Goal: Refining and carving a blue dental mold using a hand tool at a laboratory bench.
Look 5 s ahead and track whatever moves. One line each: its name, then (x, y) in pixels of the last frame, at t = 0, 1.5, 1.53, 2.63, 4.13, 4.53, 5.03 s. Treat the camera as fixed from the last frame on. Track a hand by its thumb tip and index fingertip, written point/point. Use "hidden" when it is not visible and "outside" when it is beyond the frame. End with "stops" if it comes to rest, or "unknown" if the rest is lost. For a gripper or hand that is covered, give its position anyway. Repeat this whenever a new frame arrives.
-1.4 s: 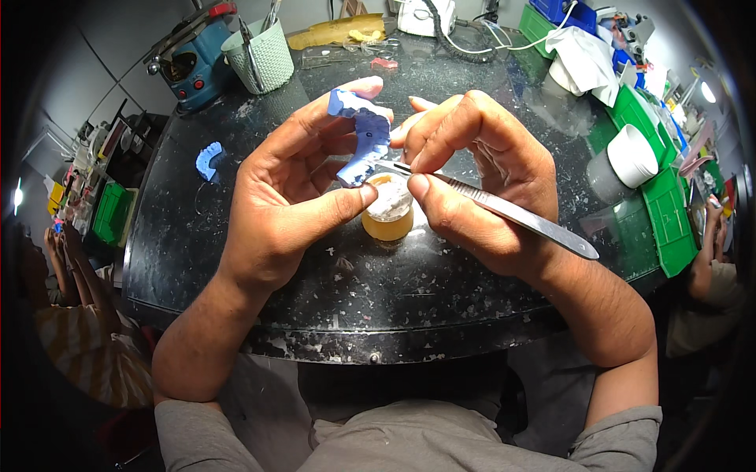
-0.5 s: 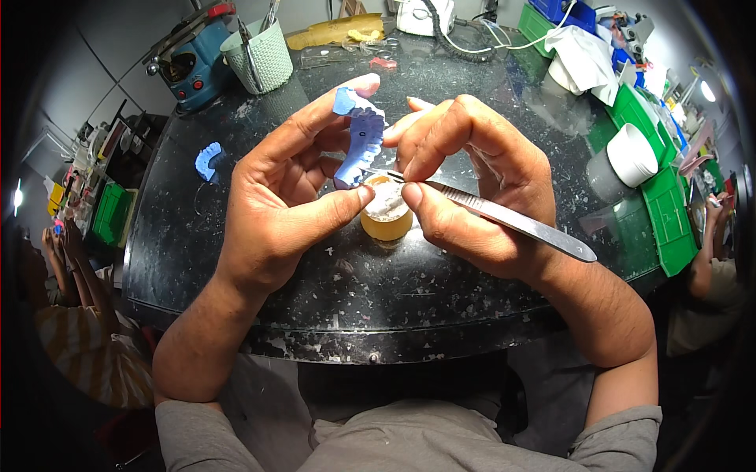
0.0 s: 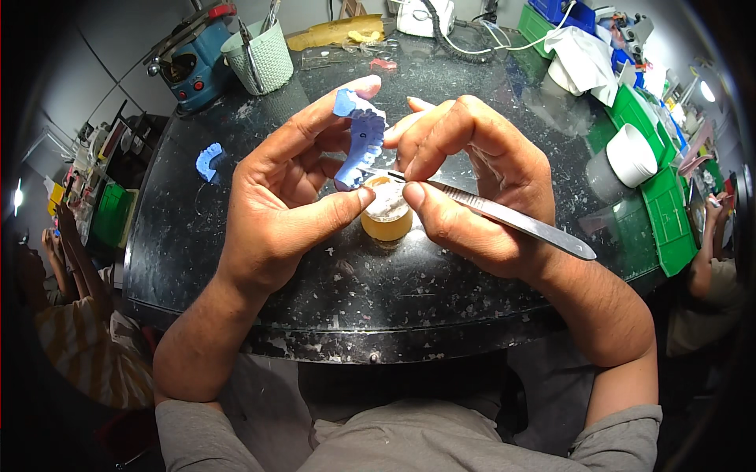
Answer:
blue dental mold with black mark: (365, 136) (365, 136) (365, 136) (366, 138) (367, 138) (361, 130) (289, 115)
steel scalpel: (484, 208) (489, 206) (489, 206) (491, 211) (488, 213) (503, 160) (516, 99)
left hand: (368, 198)/(358, 86) (367, 198)/(356, 85) (365, 199)/(355, 83) (367, 200)/(358, 90) (371, 199)/(356, 89) (378, 198)/(346, 89) (334, 139)/(302, 92)
right hand: (420, 197)/(421, 176) (418, 196)/(422, 174) (419, 194)/(422, 173) (419, 201)/(421, 184) (417, 190)/(420, 175) (444, 126)/(437, 83) (464, 78)/(453, 63)

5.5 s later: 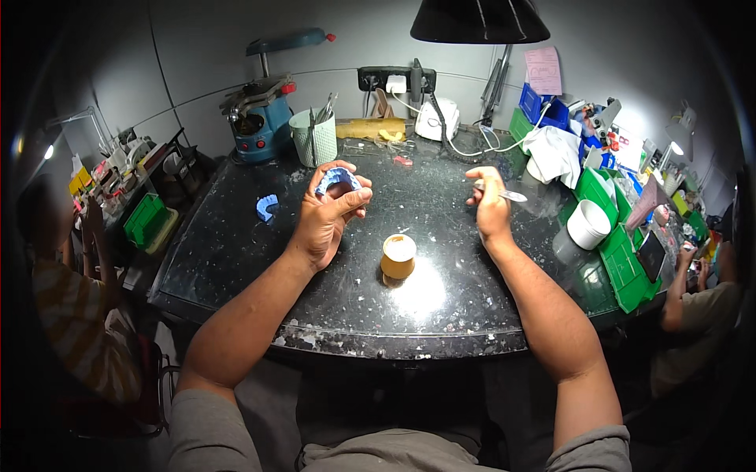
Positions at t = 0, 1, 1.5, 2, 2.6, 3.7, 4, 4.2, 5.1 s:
blue dental mold with black mark: (338, 178) (383, 203) (392, 198) (385, 211) (402, 225) (394, 242) (397, 236) stops
steel scalpel: (502, 194) (472, 213) (471, 191) (450, 244) (470, 217) (443, 260) (445, 262) (450, 262) (451, 264)
left hand: (360, 190)/(354, 169) (359, 180)/(393, 203) (374, 179)/(405, 192) (337, 185)/(384, 209) (375, 191)/(409, 231) (370, 197)/(400, 234) (364, 197)/(398, 231) (353, 192)/(397, 229) (349, 192)/(397, 229)
right hand: (484, 173)/(466, 171) (442, 206)/(426, 198) (454, 181)/(444, 174) (436, 237)/(427, 225) (447, 215)/(438, 199) (426, 266)/(422, 250) stops

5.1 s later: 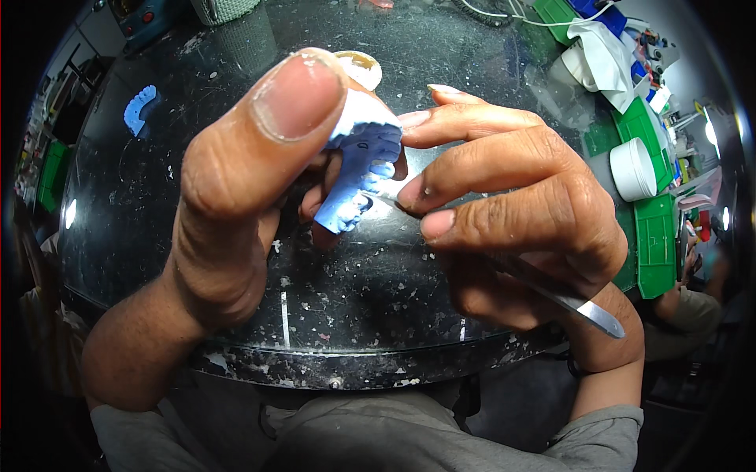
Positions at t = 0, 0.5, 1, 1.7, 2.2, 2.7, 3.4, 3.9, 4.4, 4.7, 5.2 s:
blue dental mold with black mark: (364, 160) (366, 163) (360, 158) (356, 176) (355, 164) (287, 69) (312, 117) (330, 126) stops
steel scalpel: (506, 263) (502, 261) (507, 255) (487, 291) (498, 285) (518, 63) (538, 125) (540, 134) (534, 136) (533, 134) (546, 135)
small yellow jar of white paste: (359, 71) (359, 71) (359, 71) (359, 71) (351, 86) (345, 100) (383, 168) (392, 172) stops
left hand: (202, 44)/(362, 130) (226, 49)/(365, 133) (275, 32)/(374, 144) (319, 78)/(380, 101) (294, 44)/(365, 115) (227, 1)/(318, 55) (260, 9)/(334, 129) (271, 28)/(328, 146) (276, 19)/(338, 147) stops
right hand: (429, 250)/(444, 227) (433, 244)/(443, 227) (423, 231)/(450, 217) (411, 272)/(402, 260) (416, 250)/(414, 228) (478, 47)/(442, 38) (457, 121)/(437, 110) (456, 125)/(437, 121) (443, 133)/(431, 119) (433, 128)/(434, 121) (485, 121)/(456, 114)

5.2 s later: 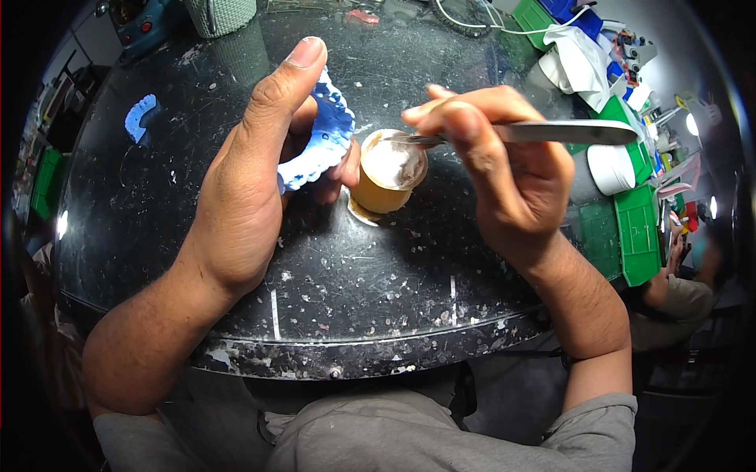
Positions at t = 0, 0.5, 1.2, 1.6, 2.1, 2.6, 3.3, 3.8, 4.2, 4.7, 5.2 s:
blue dental mold with black mark: (330, 132) (348, 166) (346, 174) (348, 174) (351, 178) (343, 178) (340, 113) (348, 75) (336, 69) (361, 115) (375, 149)
steel scalpel: (516, 132) (456, 233) (458, 238) (463, 240) (464, 246) (461, 241) (497, 167) (497, 200) (482, 208) (499, 186) (479, 232)
left hand: (284, 37)/(332, 151) (315, 84)/(367, 52) (312, 120)/(348, 41) (305, 123)/(355, 43) (307, 135)/(361, 47) (301, 129)/(358, 35) (266, 28)/(356, 135) (268, 52)/(364, 51) (217, 61)/(346, 30) (435, 168)/(382, 82) (481, 244)/(387, 95)
right hand: (462, 123)/(437, 119) (393, 260)/(400, 205) (394, 250)/(403, 223) (401, 247)/(410, 229) (405, 247)/(411, 235) (402, 245)/(411, 234) (459, 163)/(459, 107) (445, 173)/(463, 126) (424, 192)/(445, 144) (451, 169)/(483, 119) (411, 223)/(451, 182)

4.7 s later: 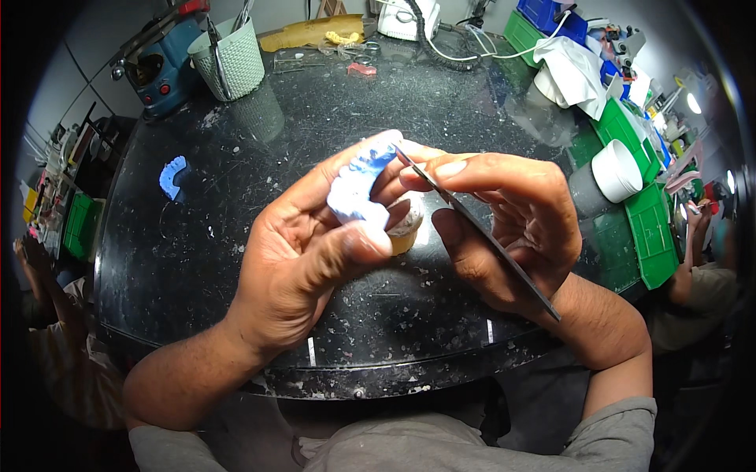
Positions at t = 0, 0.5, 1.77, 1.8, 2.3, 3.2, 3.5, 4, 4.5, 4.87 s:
blue dental mold with black mark: (357, 186) (369, 215) (375, 219) (374, 218) (374, 216) (420, 187) (427, 172) (396, 134) stops
steel scalpel: (478, 229) (463, 270) (458, 273) (458, 272) (472, 263) (513, 198) (542, 194) (476, 235) (484, 239) (477, 243)
left hand: (396, 239)/(379, 144) (437, 287)/(382, 158) (435, 294)/(376, 158) (437, 295)/(377, 159) (436, 294)/(378, 151) (351, 190)/(386, 165) (357, 190)/(375, 163) (328, 179)/(334, 161) (331, 176)/(333, 160) (338, 183)/(337, 167)
right hand: (441, 217)/(453, 177) (409, 266)/(431, 234) (412, 285)/(431, 248) (413, 271)/(430, 247) (429, 246)/(451, 229) (452, 194)/(441, 160) (510, 167)/(463, 109) (431, 216)/(448, 179) (441, 207)/(443, 192) (432, 211)/(434, 198)

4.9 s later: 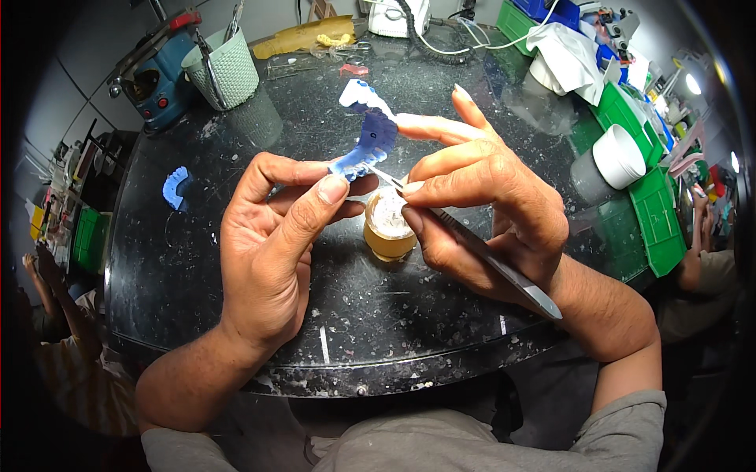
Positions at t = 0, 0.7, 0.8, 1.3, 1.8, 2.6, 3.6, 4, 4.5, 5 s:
steel scalpel: (467, 237) (466, 240) (467, 239) (469, 241) (470, 242) (471, 245) (476, 257) (469, 259) (470, 260) (476, 259)
left hand: (325, 185)/(324, 169) (331, 190)/(326, 174) (330, 191)/(326, 175) (337, 199)/(326, 177) (340, 200)/(330, 181) (341, 202)/(328, 184) (342, 197)/(336, 186) (348, 200)/(335, 188) (353, 202)/(337, 188) (350, 201)/(336, 195)
right hand: (422, 207)/(418, 194) (426, 210)/(414, 197) (426, 210)/(414, 197) (428, 210)/(417, 197) (432, 212)/(416, 200) (431, 216)/(413, 204) (434, 220)/(419, 212) (431, 221)/(418, 213) (434, 222)/(420, 219) (437, 223)/(425, 219)

